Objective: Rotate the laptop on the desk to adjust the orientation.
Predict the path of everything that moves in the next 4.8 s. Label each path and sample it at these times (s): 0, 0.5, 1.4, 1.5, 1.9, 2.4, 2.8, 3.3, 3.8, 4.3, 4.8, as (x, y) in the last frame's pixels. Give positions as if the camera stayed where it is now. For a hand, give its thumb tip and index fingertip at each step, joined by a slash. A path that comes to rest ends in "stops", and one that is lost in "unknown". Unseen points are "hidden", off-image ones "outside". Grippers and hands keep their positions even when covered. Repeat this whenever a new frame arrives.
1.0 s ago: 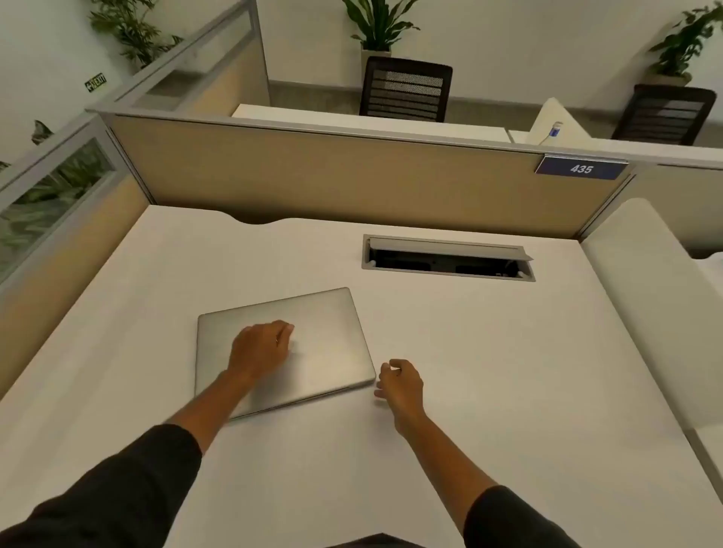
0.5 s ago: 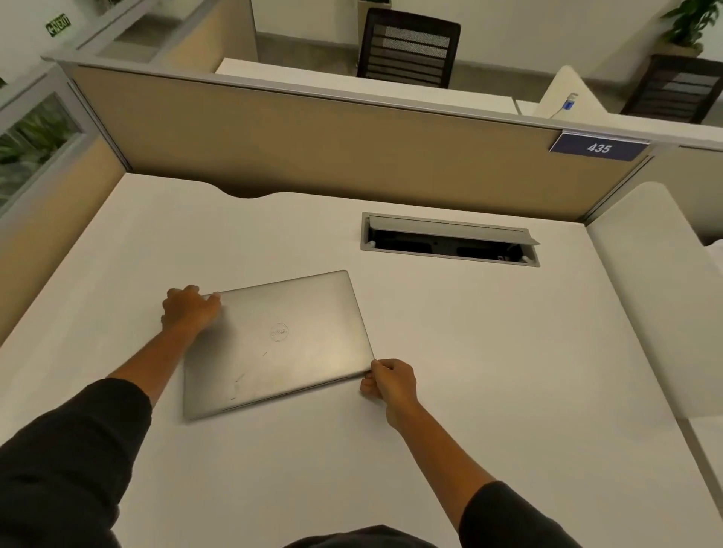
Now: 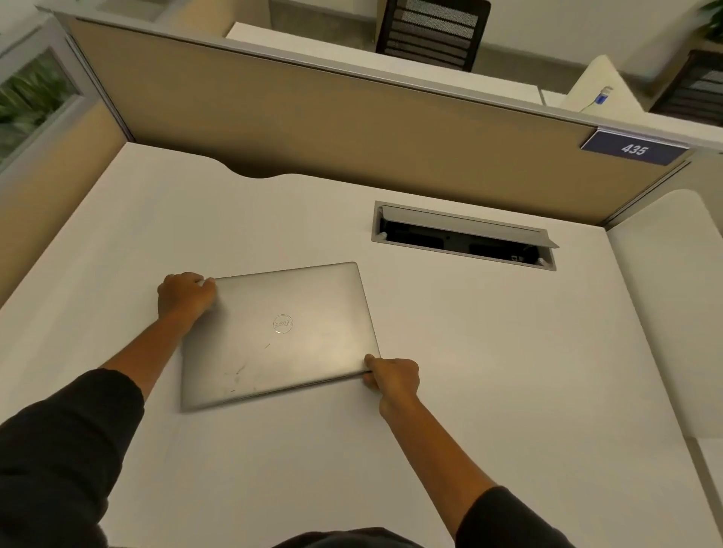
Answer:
silver Dell laptop: (281, 331) (292, 332) (313, 348) (313, 348) (311, 348) (322, 344) (352, 342) (366, 344) (366, 344) (368, 345) (375, 342)
left hand: (207, 283)/(208, 293) (212, 315)/(197, 322) (268, 330)/(246, 318) (277, 317)/(259, 312) (263, 309)/(267, 320) (266, 320)/(270, 324) (288, 333)/(293, 348) (308, 359)/(321, 367) (293, 298)/(289, 312) (307, 301)/(296, 298) (309, 303)/(298, 285)
right hand: (369, 361)/(372, 371) (378, 317)/(391, 330) (378, 359)/(376, 363) (371, 373)/(368, 382) (360, 368)/(353, 370) (395, 326)/(370, 341) (423, 288)/(390, 320) (418, 261)/(402, 291) (429, 313)/(425, 341) (431, 371)/(452, 374) (432, 351)/(437, 362)

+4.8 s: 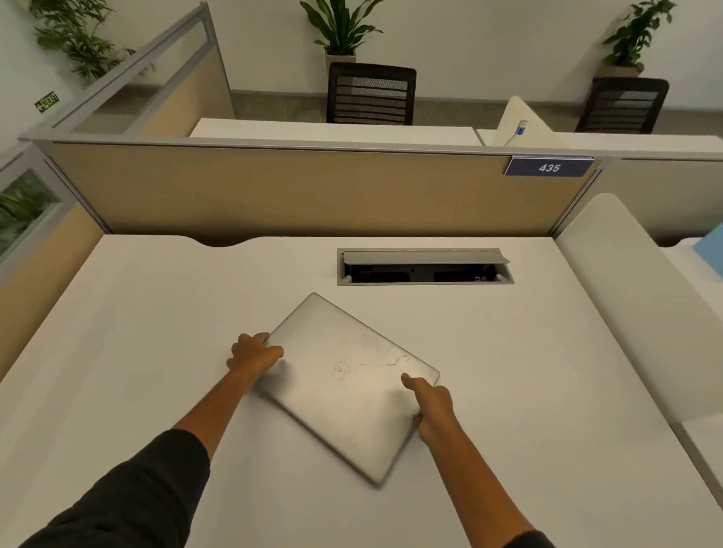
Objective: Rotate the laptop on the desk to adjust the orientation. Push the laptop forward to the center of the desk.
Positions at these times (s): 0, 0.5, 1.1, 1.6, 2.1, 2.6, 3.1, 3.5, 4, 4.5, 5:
silver Dell laptop: (343, 380) (363, 359) (364, 343) (365, 342) (364, 344) (363, 345) (367, 348) stops
left hand: (278, 353)/(268, 338) (293, 374)/(281, 360) (292, 355)/(297, 359) (293, 352)/(296, 355) (290, 355)/(279, 348) (298, 340)/(285, 340) (298, 345)/(293, 350) (299, 343)/(294, 350) (298, 344)/(293, 350) (299, 344)/(294, 349) (298, 344)/(288, 345)
right hand: (400, 380)/(411, 390) (427, 346)/(428, 348) (424, 324)/(425, 319) (424, 325)/(425, 319) (418, 331)/(431, 332) (422, 338)/(432, 341) (426, 337)/(437, 338) (426, 339)/(437, 337) (425, 342)/(435, 341) (425, 342)/(437, 340) (422, 348)/(435, 343)

